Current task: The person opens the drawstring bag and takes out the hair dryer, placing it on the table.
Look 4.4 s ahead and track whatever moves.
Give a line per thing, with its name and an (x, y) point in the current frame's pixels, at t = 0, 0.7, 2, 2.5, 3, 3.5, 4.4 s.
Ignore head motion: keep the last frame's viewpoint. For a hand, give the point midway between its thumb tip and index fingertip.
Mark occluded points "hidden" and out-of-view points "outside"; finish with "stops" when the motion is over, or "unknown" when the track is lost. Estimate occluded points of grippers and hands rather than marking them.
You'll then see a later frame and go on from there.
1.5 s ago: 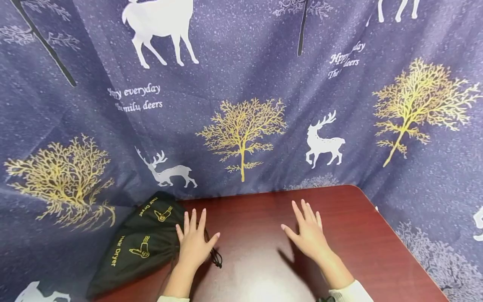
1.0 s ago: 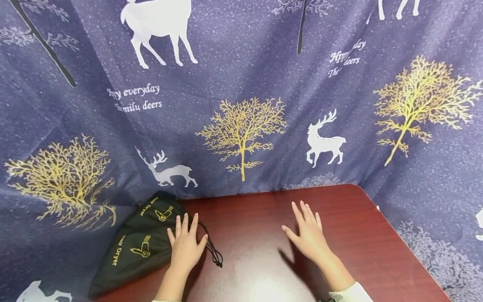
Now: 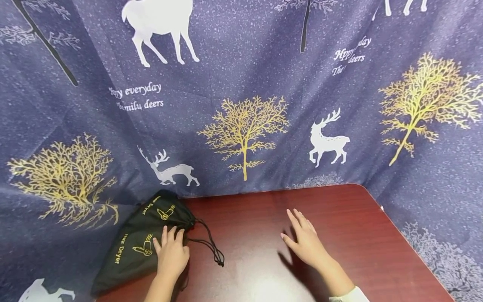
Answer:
black drawstring hair dryer bag: (139, 250) (139, 250) (139, 253) (141, 254) (150, 260) (159, 265) (176, 268)
left hand: (182, 240) (177, 245) (175, 246) (177, 247) (186, 248) (197, 249) (215, 255)
right hand: (284, 223) (276, 232) (269, 237) (266, 237) (263, 238) (259, 243) (251, 250)

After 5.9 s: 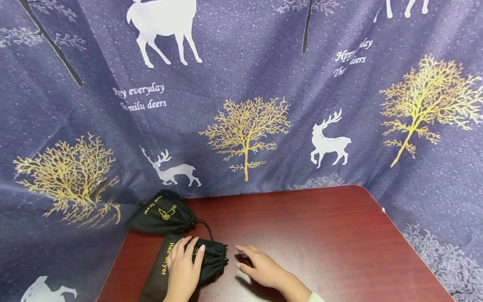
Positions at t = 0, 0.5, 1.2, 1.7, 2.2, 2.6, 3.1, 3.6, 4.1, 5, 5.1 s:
black drawstring hair dryer bag: (183, 267) (186, 266) (187, 263) (187, 264) (189, 264) (188, 265) (190, 264) (192, 261) (198, 258) (212, 257) (213, 257)
left hand: (199, 244) (181, 243) (160, 248) (160, 252) (161, 252) (161, 252) (161, 250) (163, 246) (171, 241) (189, 234) (191, 234)
right hand: (235, 257) (229, 258) (225, 260) (222, 261) (223, 259) (223, 259) (225, 260) (228, 257) (235, 251) (239, 269) (241, 271)

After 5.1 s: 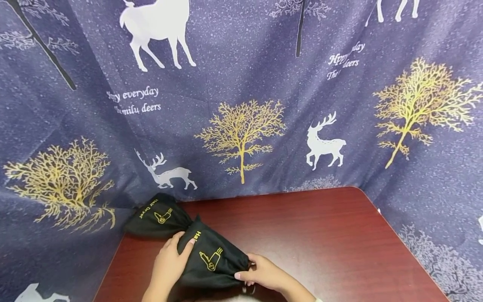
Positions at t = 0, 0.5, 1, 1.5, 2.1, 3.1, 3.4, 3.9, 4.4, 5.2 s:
black drawstring hair dryer bag: (209, 261) (218, 259) (226, 255) (230, 250) (239, 241) (248, 235) (251, 232) stops
left hand: (186, 237) (198, 232) (207, 227) (208, 223) (206, 226) (217, 228) (225, 230) (237, 240) (242, 250) (256, 263)
right hand: (236, 275) (243, 274) (250, 271) (254, 268) (260, 262) (265, 257) (266, 255) (266, 253) (264, 259) (267, 256)

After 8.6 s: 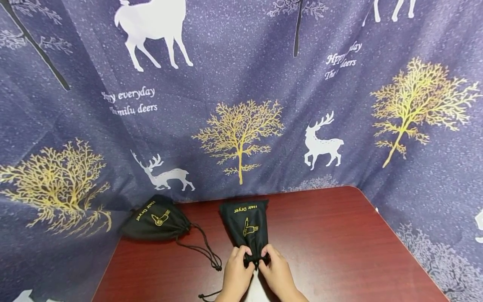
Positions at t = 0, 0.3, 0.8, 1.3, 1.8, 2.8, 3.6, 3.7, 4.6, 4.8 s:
left hand: (250, 261) (249, 261) (249, 262) (249, 262) (248, 262) (245, 262) (244, 261) (244, 260) (240, 260) (239, 260)

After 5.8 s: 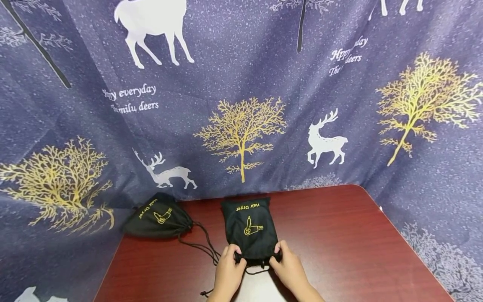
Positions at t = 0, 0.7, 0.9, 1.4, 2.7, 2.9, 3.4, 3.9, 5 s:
left hand: (240, 258) (239, 259) (240, 259) (239, 259) (234, 257) (233, 257) (230, 257) stops
right hand: (274, 257) (275, 256) (276, 256) (278, 256) (281, 254) stops

